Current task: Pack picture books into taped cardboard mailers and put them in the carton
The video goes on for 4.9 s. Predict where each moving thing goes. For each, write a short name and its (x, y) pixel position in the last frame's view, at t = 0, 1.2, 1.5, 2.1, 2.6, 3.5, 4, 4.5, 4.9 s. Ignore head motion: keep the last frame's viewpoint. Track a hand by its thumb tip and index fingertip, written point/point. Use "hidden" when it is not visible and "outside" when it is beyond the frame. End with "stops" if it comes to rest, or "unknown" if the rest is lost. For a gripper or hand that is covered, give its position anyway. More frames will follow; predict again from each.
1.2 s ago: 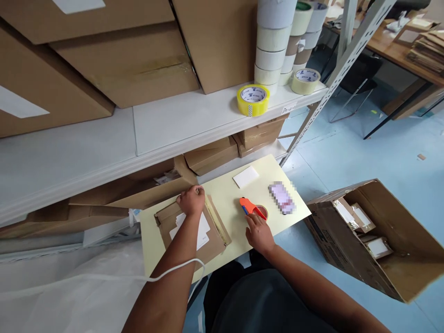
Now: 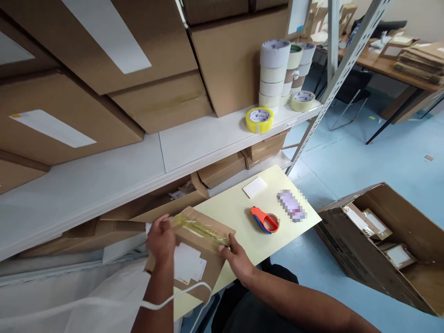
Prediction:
orange and blue tape dispenser: (264, 220) (245, 201) (217, 132) (204, 128) stops
taped cardboard mailer: (192, 252) (205, 244) (207, 242) (205, 244) (198, 249) (200, 242) stops
right hand: (219, 245)/(225, 230) (255, 213)/(251, 209) (228, 151)/(227, 144) (222, 145)/(215, 139) (259, 194)/(257, 183) (266, 186)/(264, 179) (264, 187)/(263, 180) (260, 185)/(259, 177) (262, 188)/(260, 181)

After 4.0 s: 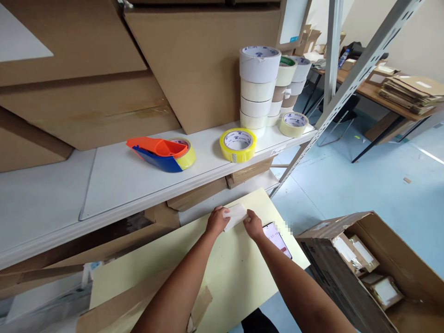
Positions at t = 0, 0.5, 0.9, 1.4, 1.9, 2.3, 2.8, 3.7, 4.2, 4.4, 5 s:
white shipping label: (235, 216) (234, 219) (234, 221) (225, 222) (215, 221) (215, 222) (214, 224) (200, 243) (147, 269) outside outside
left hand: (227, 217)/(229, 212) (231, 230)/(232, 221) (228, 224)/(228, 218) (226, 224)/(230, 226) (206, 224)/(204, 225) (203, 219)/(204, 225) (201, 226)/(203, 230) (186, 248)/(186, 247) (112, 295)/(120, 298) outside outside
right hand: (246, 221)/(247, 209) (243, 217)/(242, 206) (244, 220)/(243, 210) (233, 225)/(229, 213) (238, 222)/(230, 216) (229, 228)/(226, 211) (231, 228)/(224, 213) (230, 229)/(224, 214) (207, 239)/(206, 226) (153, 304)/(158, 286) unknown

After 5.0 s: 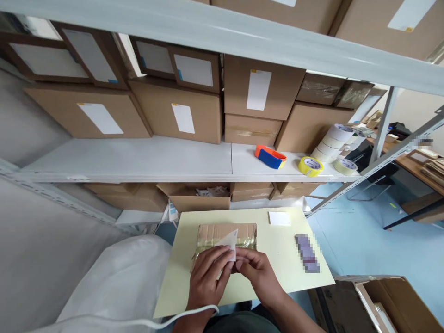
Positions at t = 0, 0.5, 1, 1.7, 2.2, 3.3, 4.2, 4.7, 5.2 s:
white shipping label: (228, 244) (226, 255) (224, 260) (222, 263) (229, 260) (236, 259) (187, 237) (163, 253) (201, 251)
label backing paper: hidden hidden hidden hidden hidden hidden (255, 241) (212, 196) hidden
left hand: (229, 261)/(235, 254) (223, 269)/(230, 262) (224, 274)/(230, 264) (223, 274)/(229, 264) (230, 271)/(236, 261) (234, 270)/(242, 262) (173, 237)/(168, 245) (145, 255)/(141, 265) unknown
right hand: (236, 260)/(226, 254) (229, 266)/(228, 270) (229, 269)/(229, 273) (229, 269)/(224, 277) (238, 267)/(231, 273) (240, 267)/(238, 274) (272, 251)/(272, 256) (220, 191)/(217, 194) (218, 200)/(217, 204)

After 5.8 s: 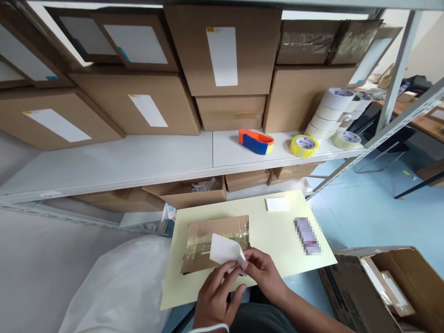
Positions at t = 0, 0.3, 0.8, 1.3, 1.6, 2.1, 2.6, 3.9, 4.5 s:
white shipping label: (226, 251) (240, 268) (223, 251) (218, 242) stops
left hand: (238, 280)/(240, 266) (227, 261)/(221, 251) (211, 252)/(210, 249) (206, 244)/(206, 241) (207, 244)/(206, 239) (211, 243)/(205, 238) (212, 242)/(201, 236) (219, 256)/(216, 238) (221, 265)/(225, 249)
right hand: (242, 263)/(238, 263) (260, 273)/(252, 276) (238, 254)/(237, 257) (235, 241)/(234, 232) (234, 242)/(233, 232) (236, 242)/(234, 233) (237, 241)/(234, 233) (227, 262)/(224, 239) (230, 258)/(228, 241)

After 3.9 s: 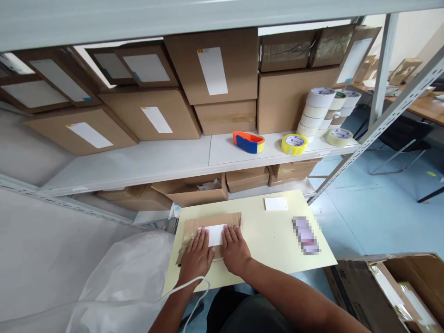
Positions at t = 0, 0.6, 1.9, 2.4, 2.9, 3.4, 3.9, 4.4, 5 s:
taped cardboard mailer: (212, 237) (212, 237) (215, 229) (291, 278) outside outside outside outside outside
white shipping label: (214, 235) (212, 232) (216, 226) (280, 268) (377, 332) outside outside outside outside
left hand: (213, 248)/(211, 231) (215, 256)/(220, 242) unknown
right hand: (220, 253)/(218, 232) (222, 248)/(222, 234) (228, 252)/(239, 230) unknown

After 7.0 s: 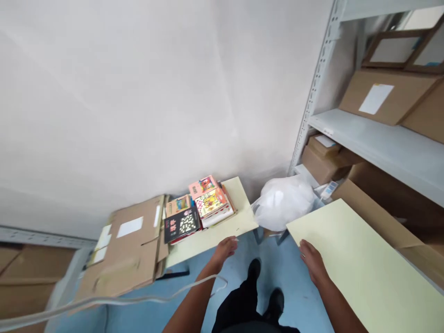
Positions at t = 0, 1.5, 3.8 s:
small orange picture book: (178, 205) (165, 204) (362, 273)
left hand: (236, 239)/(236, 239) (159, 212)/(160, 209) (344, 264)/(347, 263)
right hand: (299, 243)/(298, 240) (171, 208)/(175, 206) unknown

